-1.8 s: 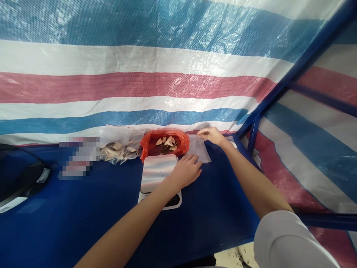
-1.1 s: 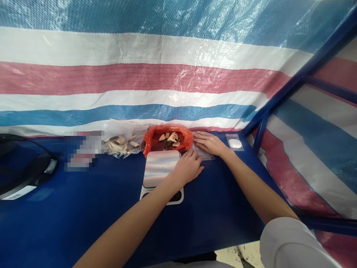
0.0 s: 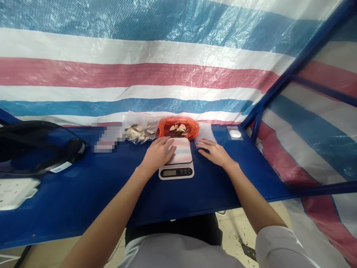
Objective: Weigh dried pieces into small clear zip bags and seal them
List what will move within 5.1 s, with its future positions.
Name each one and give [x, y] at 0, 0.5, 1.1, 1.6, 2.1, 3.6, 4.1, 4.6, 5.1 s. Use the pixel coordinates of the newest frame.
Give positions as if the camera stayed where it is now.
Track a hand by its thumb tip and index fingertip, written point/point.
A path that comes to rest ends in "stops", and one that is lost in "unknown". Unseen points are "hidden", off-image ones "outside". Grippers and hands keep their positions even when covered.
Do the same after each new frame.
small clear zip bag for dried pieces: [136, 129] [136, 129] [136, 129] [136, 129] [136, 129] [132, 123] [145, 126] [169, 139] [171, 143]
left hand: [175, 147]/[175, 141] [155, 155]/[154, 147] [155, 156]/[155, 146] [155, 156]/[155, 147] [148, 140]/[151, 136] [137, 128]/[142, 128] [141, 128]/[146, 126] [157, 141]/[155, 139] [159, 143]/[157, 141]
right hand: [200, 150]/[195, 147] [195, 155]/[191, 148] [195, 155]/[191, 148] [195, 155]/[191, 148] [197, 149]/[192, 145] [196, 147]/[191, 144] [192, 144]/[186, 140] [184, 139]/[182, 132] [183, 140]/[184, 138]

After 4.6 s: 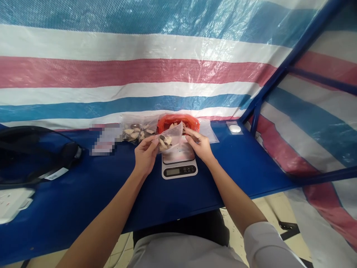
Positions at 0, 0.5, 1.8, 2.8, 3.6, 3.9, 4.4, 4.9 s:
small clear zip bag for dried pieces: [171, 138] [173, 141] [162, 144] [165, 142] stops
left hand: [159, 140]/[156, 138] [161, 142]/[158, 140] [169, 126]/[168, 134] [173, 129]/[170, 134] [173, 131]/[171, 134] [172, 132]/[170, 136] [168, 131]/[167, 134] [170, 131]/[167, 137]
right hand: [186, 136]/[183, 129] [185, 137]/[185, 135] [167, 132]/[166, 131] [170, 135]/[171, 138] [171, 135]/[172, 138] [173, 135]/[173, 138] [173, 131]/[174, 133] [172, 135]/[172, 137]

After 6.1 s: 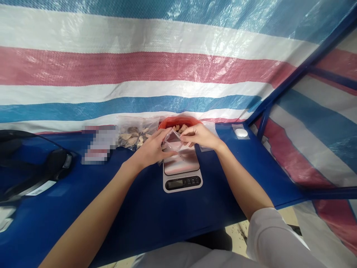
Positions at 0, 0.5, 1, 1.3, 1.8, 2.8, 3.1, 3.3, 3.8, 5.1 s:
small clear zip bag for dried pieces: [170, 144] [169, 143] [168, 142] [170, 142] [175, 128] [172, 118] stops
left hand: [177, 152]/[175, 129] [179, 148]/[175, 130] [178, 147]/[174, 133] [173, 148]/[170, 137] [169, 134]/[166, 134] [171, 118]/[162, 108] [167, 112]/[163, 113] [166, 107]/[163, 112] [160, 110]/[157, 113] [160, 106]/[159, 109]
right hand: [180, 139]/[180, 143] [170, 139]/[170, 141] [172, 137]/[169, 140] [179, 132]/[176, 132] [187, 114]/[184, 111] [183, 120]/[182, 121] [182, 121]/[181, 121] [183, 118]/[181, 121] [180, 124]/[179, 126] [179, 124]/[178, 123]

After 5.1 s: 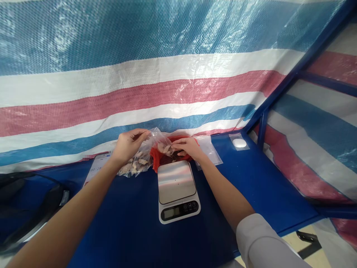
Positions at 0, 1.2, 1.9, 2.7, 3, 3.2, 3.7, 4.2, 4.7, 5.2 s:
small clear zip bag for dried pieces: [162, 143] [161, 145] [158, 147] [160, 148] [158, 147] [157, 147] [157, 146] [166, 155] [169, 167] [170, 170]
left hand: [150, 134]/[150, 135] [150, 135]/[149, 141] [149, 138]/[147, 146] [149, 142]/[148, 148] [149, 142]/[148, 146] [148, 140]/[148, 144] [147, 142]/[147, 144] [151, 151]/[152, 153] [152, 164]/[154, 161] [154, 166]/[156, 164]
right hand: [173, 146]/[172, 145] [171, 146]/[172, 147] [168, 148]/[170, 151] [171, 145]/[171, 146] [167, 147]/[168, 148] [166, 148]/[168, 149] [169, 147]/[169, 147] [183, 149]/[181, 147] [185, 160]/[186, 156] [187, 162]/[187, 157]

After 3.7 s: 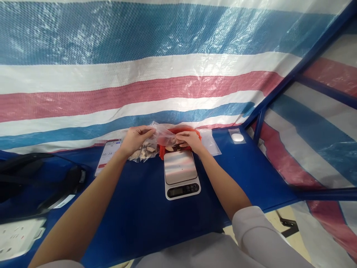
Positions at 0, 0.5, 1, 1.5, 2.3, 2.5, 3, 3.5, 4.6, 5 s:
small clear zip bag for dried pieces: [165, 135] [174, 142] [175, 152] [176, 154] [192, 152] [202, 153] [213, 143] [208, 142] stops
left hand: [157, 131]/[156, 133] [161, 138]/[161, 140] [161, 149]/[162, 148] [163, 151]/[163, 150] [190, 150]/[189, 151] [198, 150]/[197, 149] [209, 155]/[211, 152] [212, 160]/[211, 155] [212, 160]/[208, 153] [212, 157]/[209, 150]
right hand: [174, 136]/[175, 136] [188, 138]/[185, 137] [189, 148]/[189, 145] [191, 150]/[190, 146] [204, 146]/[203, 140] [210, 142]/[208, 138] [217, 129]/[218, 128] [207, 129]/[206, 128] [204, 142]/[198, 138] [208, 138]/[202, 135]

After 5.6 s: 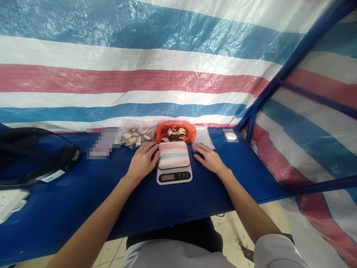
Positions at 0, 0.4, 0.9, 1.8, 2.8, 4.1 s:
left hand: [159, 151]/[161, 146] [155, 161]/[158, 151] [155, 163]/[156, 152] unknown
right hand: [195, 155]/[192, 149] [194, 156]/[189, 149] [194, 156]/[190, 149] [194, 156]/[190, 149] [194, 156]/[190, 149] [190, 150]/[185, 143]

